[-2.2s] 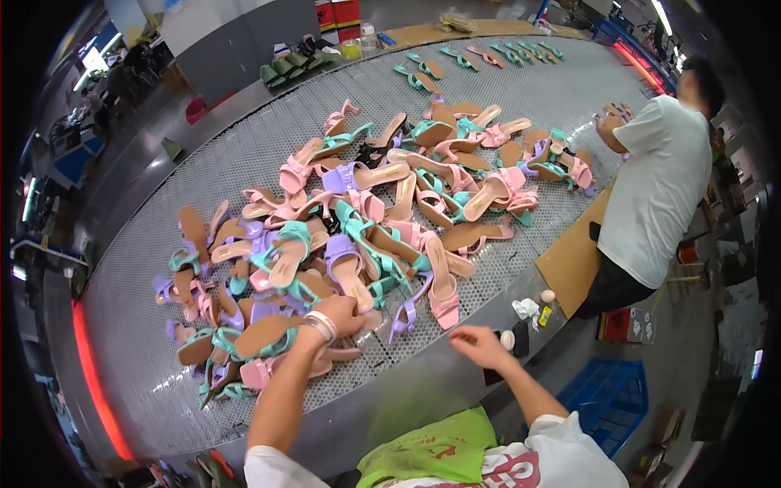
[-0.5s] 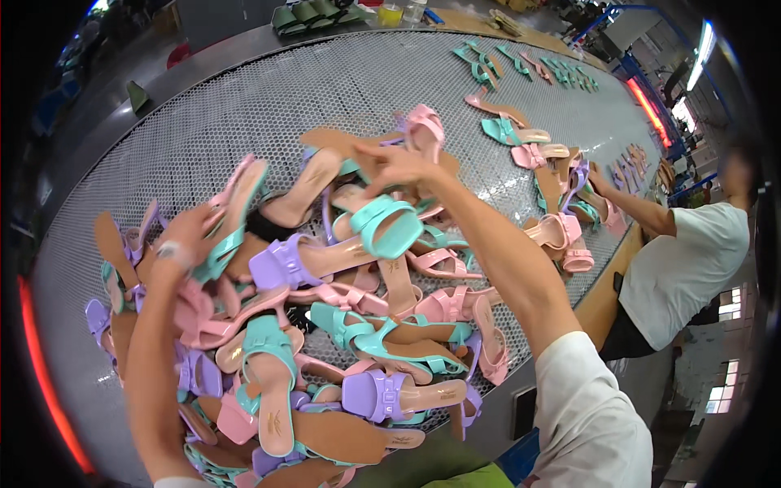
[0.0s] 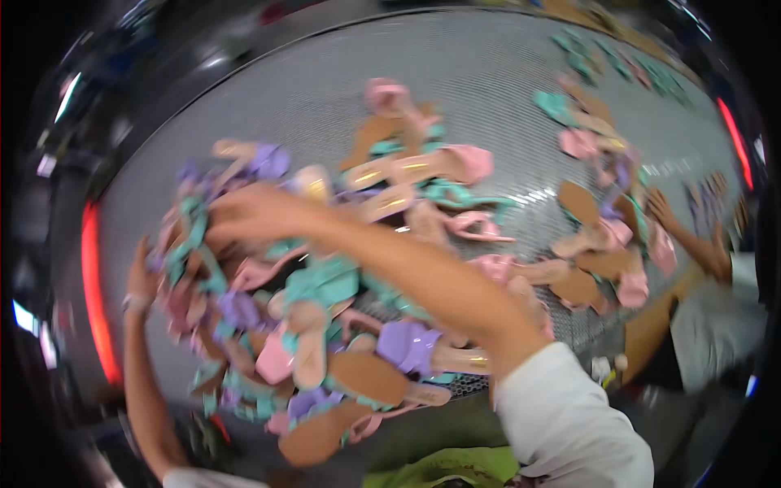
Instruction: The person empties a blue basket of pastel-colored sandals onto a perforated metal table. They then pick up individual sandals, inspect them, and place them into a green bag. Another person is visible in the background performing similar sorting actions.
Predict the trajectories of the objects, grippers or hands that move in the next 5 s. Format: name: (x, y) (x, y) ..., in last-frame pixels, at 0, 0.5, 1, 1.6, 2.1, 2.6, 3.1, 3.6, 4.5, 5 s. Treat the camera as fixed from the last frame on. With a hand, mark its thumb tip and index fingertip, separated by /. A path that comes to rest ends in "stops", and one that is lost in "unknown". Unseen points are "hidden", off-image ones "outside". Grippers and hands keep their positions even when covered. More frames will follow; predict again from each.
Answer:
pink buckle sandal: hidden hidden hidden hidden (641, 290) (626, 296) (585, 295) (469, 423) (402, 475) (362, 384)
purple buckle sandal: (430, 351) (430, 351) (426, 336) (255, 308) (248, 314) stops
left hand: (161, 266)/(156, 239) (400, 437)/(392, 424) (362, 405)/(369, 394) (211, 359)/(207, 348) (341, 402)/(340, 384) (493, 272)/(510, 224) (400, 244)/(428, 209) (387, 400)/(378, 352) outside/(393, 483) (366, 447)/(360, 426)
right hand: (234, 242)/(231, 217) (511, 358)/(525, 326) (463, 344)/(486, 308) (277, 336)/(306, 307) (530, 343)/(538, 330) (624, 287)/(623, 276) (567, 311)/(580, 275) (490, 429)/(480, 394) (432, 482)/(434, 453) (526, 352)/(529, 339)

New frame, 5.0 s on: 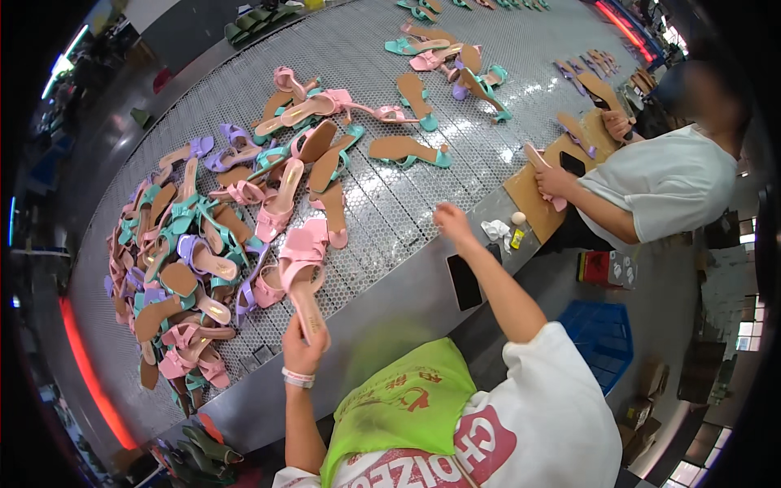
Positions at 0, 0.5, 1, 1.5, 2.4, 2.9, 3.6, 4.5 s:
pink buckle sandal: (303, 278) (278, 275) (264, 271) (261, 245) stops
teal heeled sandal: (416, 100) (416, 100) (421, 92) (439, 130) (351, 206) (402, 210) (384, 57) (336, 16)
left hand: (324, 332)/(312, 314) (292, 295)/(277, 284) (281, 291)/(267, 281) (317, 264)/(306, 247) (310, 221)/(312, 206) (389, 277)/(381, 241) (379, 346)/(375, 326) (376, 344)/(370, 325)
right hand: (434, 214)/(435, 208) (437, 140)/(448, 129) (428, 107)/(430, 111) (462, 170)/(466, 165) (425, 198)/(394, 203) (391, 248)/(394, 225) (400, 61)/(401, 54) (318, 204)/(319, 200)

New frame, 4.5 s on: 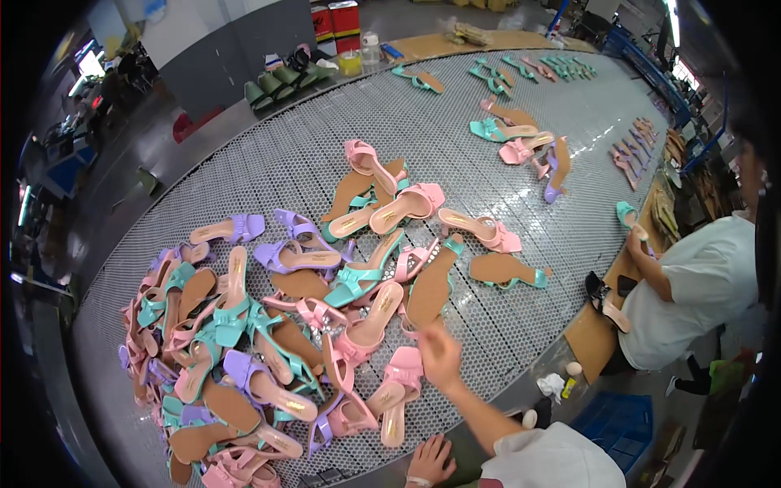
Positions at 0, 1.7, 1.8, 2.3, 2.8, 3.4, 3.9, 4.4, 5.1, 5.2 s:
teal heeled sandal: (505, 271) (505, 271) (505, 271) (502, 285) (498, 309) (502, 315) stops
teal heeled sandal: (433, 284) (433, 284) (433, 284) (433, 284) (433, 284) (444, 278) (498, 320) (457, 357) stops
pink heeled sandal: (441, 344) (441, 344) (441, 344) (441, 344) (441, 344) (441, 344) (441, 344) (441, 344) (462, 320) (467, 329)
left hand: (455, 460)/(450, 442) outside outside outside outside outside outside outside outside outside
right hand: (426, 337)/(426, 332) (529, 298)/(543, 281) (537, 278)/(555, 261) (522, 293)/(517, 297) (536, 319)/(529, 317) (421, 311)/(437, 268) (544, 258)/(533, 265) (486, 302)/(493, 292) (475, 329)/(477, 312) (482, 341)/(491, 323)

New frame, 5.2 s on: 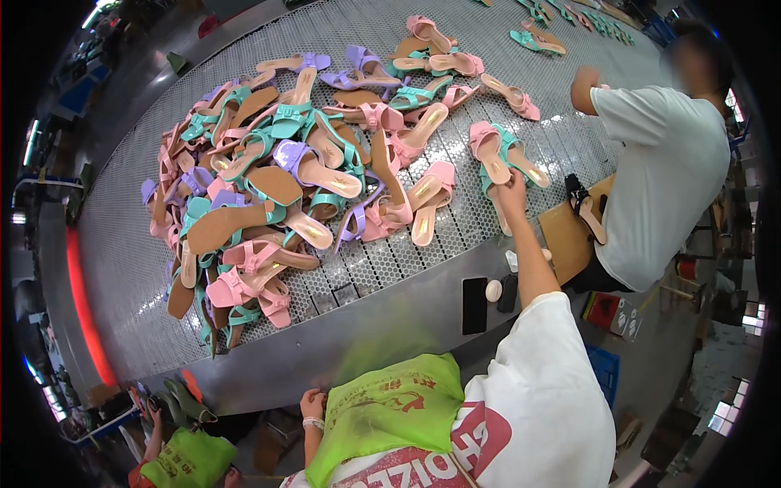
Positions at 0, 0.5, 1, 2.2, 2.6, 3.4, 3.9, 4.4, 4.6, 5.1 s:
pink heeled sandal: (489, 152) (476, 128) stops
purple heeled sandal: hidden hidden hidden hidden hidden (357, 79) (357, 79) (371, 81) (358, 83) (301, 109)
purple buckle sandal: (316, 170) (316, 170) (316, 170) (316, 170) (311, 159) (205, 244) (216, 252) stops
left hand: (318, 394)/(317, 390) (314, 392)/(312, 388) (314, 390)/(314, 387) (291, 327)/(255, 318) (290, 312)/(264, 302) (153, 335)/(146, 326) (221, 148)/(211, 121) (273, 97)/(267, 76) (256, 110)/(248, 92) (190, 162)/(181, 158)
right hand: (497, 182)/(506, 170) (484, 193)/(494, 174) (429, 222)/(441, 197) (356, 203)/(362, 181) (306, 167)/(316, 147) (182, 246)/(195, 227) (382, 65)/(399, 51) (403, 87)/(420, 75) (380, 95)/(396, 80) (304, 125)/(326, 111)

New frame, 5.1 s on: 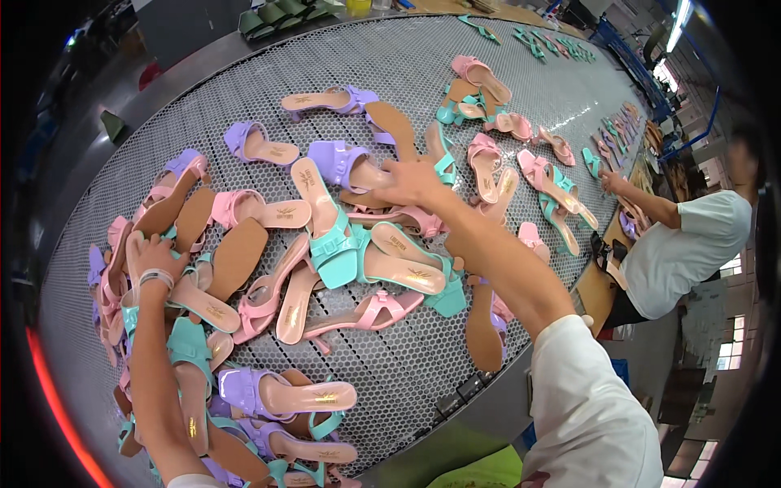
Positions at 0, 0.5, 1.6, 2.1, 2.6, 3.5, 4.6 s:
teal heeled sandal: (430, 268) hidden (399, 278) (501, 338) (418, 422) (363, 392) (354, 393)
teal heeled sandal: hidden hidden hidden hidden (475, 405) (436, 314) (430, 325)
purple heeled sandal: (354, 171) (282, 204) stops
left hand: (183, 255)/(165, 247) (129, 322)/(114, 301) outside/(320, 483) outside (420, 449)/(408, 434) (387, 421)/(379, 424) (379, 430)/(373, 431)
right hand: (370, 195)/(386, 173) (330, 273)/(317, 238) (418, 313)/(432, 298) (565, 309)/(551, 305) (474, 387)/(476, 369) (446, 361)/(449, 335) (450, 362)/(455, 348)

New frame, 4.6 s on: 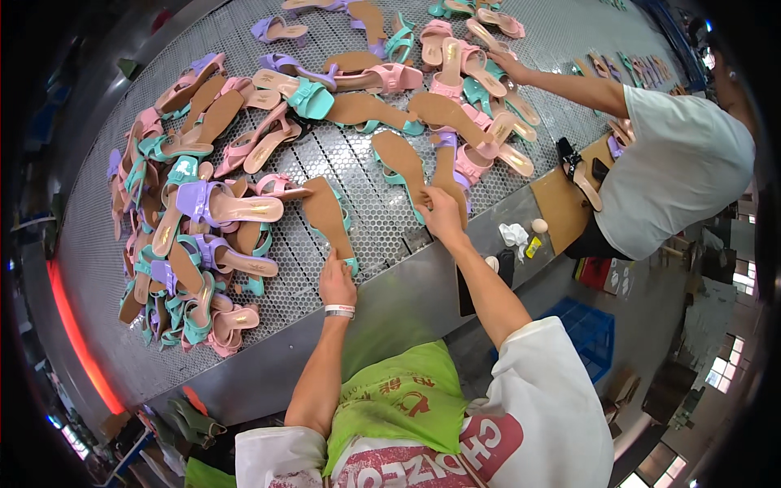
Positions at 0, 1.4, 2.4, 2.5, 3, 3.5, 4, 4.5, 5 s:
teal heeled sandal: (403, 171) (380, 188) stops
pink heeled sandal: hidden (200, 362) (175, 380) (171, 374) (151, 366) (154, 375) (155, 379) (151, 367) (149, 376)
purple buckle sandal: (228, 205) (172, 271) (147, 337) stops
left hand: (347, 268)/(341, 266) (169, 323)/(168, 307) (191, 386)/(177, 382) (183, 384)/(174, 378) (141, 353)/(140, 348) (157, 360)/(151, 376) (169, 367)/(155, 376) (161, 347)/(148, 351) (194, 372)/(177, 371)
right hand: (418, 206)/(423, 192) (190, 302)/(194, 273) (362, 341)/(363, 336) (347, 347)/(347, 342) (344, 360)/(345, 354) (349, 368)/(349, 363) (350, 368)/(350, 362) (328, 366)/(330, 357) (337, 368)/(339, 361)

